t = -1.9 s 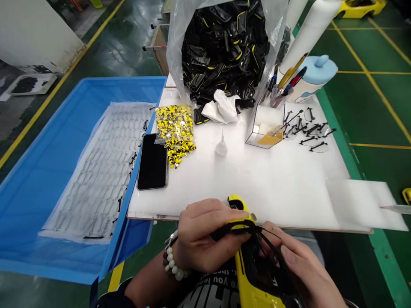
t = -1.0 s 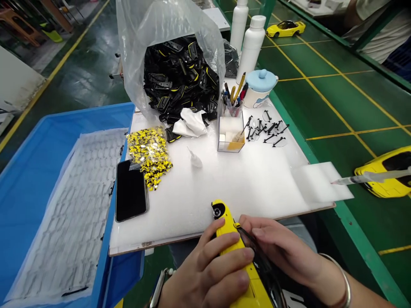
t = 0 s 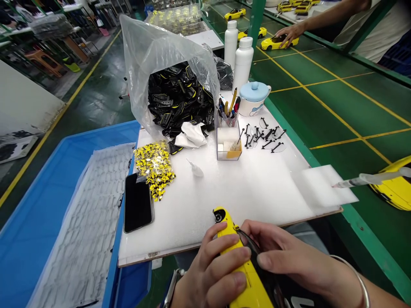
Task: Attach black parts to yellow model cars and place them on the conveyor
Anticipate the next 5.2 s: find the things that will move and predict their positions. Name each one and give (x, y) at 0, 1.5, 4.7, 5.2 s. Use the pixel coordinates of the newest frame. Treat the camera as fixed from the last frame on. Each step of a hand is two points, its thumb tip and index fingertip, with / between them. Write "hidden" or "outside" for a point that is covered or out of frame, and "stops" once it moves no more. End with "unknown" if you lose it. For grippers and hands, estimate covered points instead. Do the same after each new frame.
yellow model car body: (247, 269) (403, 230) hidden hidden
left hand: (238, 302)/(243, 290) outside/(355, 198) unknown

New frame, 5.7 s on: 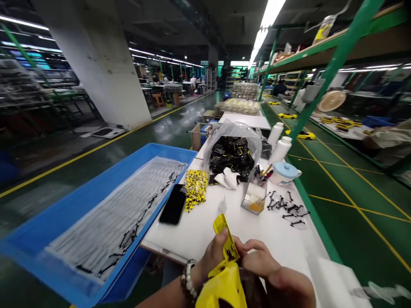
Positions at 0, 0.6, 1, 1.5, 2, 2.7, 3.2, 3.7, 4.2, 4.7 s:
yellow model car body: (225, 281) (180, 265) (208, 263) (214, 262) (220, 241) (251, 301) (251, 287) (250, 289) stops
small yellow and black side mirror: hidden hidden (201, 205) (231, 222) (264, 247) (253, 251) (252, 246) (250, 249) hidden hidden
left hand: (221, 225)/(234, 257) (178, 217)/(187, 231) (205, 226)/(207, 235) (203, 228)/(219, 244) (218, 227)/(225, 241) (233, 242)/(241, 255) (236, 238)/(251, 247) (236, 238)/(252, 254) (240, 252)/(254, 262) (238, 250)/(253, 261)
right hand: (274, 300)/(265, 285) (198, 209)/(201, 209) (198, 207)/(201, 207) (229, 224)/(233, 222) (264, 248)/(266, 246) (252, 250)/(250, 247) (248, 244)/(254, 246) (248, 246)/(258, 253) outside/(263, 300) outside/(251, 282)

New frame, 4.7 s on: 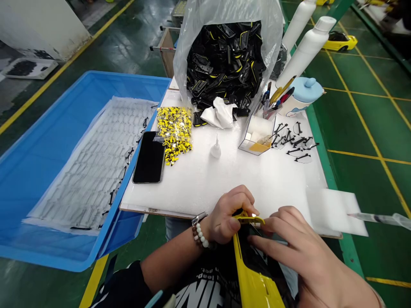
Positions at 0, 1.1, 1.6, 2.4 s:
yellow model car body: (258, 272) (241, 251) (238, 242) (244, 249)
small yellow and black side mirror: hidden (247, 215) (247, 223) (253, 228)
left hand: (241, 226)/(258, 223) (230, 238)/(254, 215) (231, 239)/(246, 227) (239, 243)/(247, 235)
right hand: outside/(254, 246) (252, 201)/(254, 213) (250, 227)/(254, 238) (253, 233)/(251, 240)

